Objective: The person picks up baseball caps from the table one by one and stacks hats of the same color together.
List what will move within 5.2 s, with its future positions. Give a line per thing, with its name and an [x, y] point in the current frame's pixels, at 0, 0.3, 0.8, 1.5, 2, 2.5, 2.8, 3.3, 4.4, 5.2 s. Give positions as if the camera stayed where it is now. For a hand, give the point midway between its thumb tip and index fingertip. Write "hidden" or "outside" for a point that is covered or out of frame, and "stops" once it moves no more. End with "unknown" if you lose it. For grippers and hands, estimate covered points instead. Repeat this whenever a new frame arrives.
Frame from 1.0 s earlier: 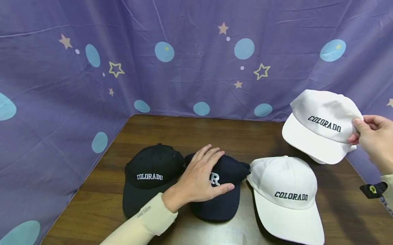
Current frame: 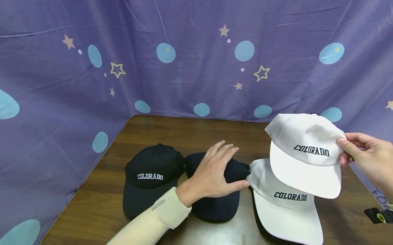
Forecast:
white Colorado baseball cap: [307, 153] [303, 165] [299, 175] [291, 184] [285, 191] [284, 192] [284, 190] [282, 187] [286, 187] [286, 187]
right hand: [334, 139] [328, 147] [324, 158] [303, 161] [280, 179] [279, 180] [278, 178] [277, 175] [298, 152] [326, 138]

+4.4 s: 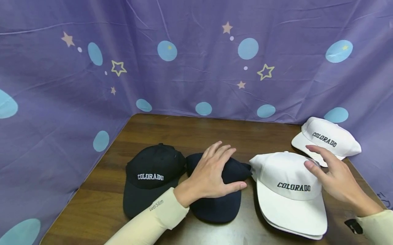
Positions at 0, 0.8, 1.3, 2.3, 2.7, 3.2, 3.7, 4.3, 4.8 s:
white Colorado baseball cap: [325, 140] [325, 140] [322, 141] [320, 141] [321, 140] [324, 139] [326, 138] [332, 133] [335, 126]
right hand: [302, 154] [332, 139] [340, 134] [336, 139] unknown

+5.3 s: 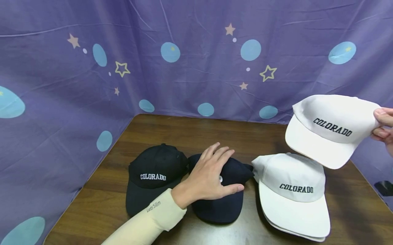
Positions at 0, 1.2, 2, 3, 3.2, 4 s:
white Colorado baseball cap: [331, 129] [305, 166] [299, 190] [297, 197] stops
right hand: [368, 113] [339, 139] [328, 164] [321, 178] [321, 177] unknown

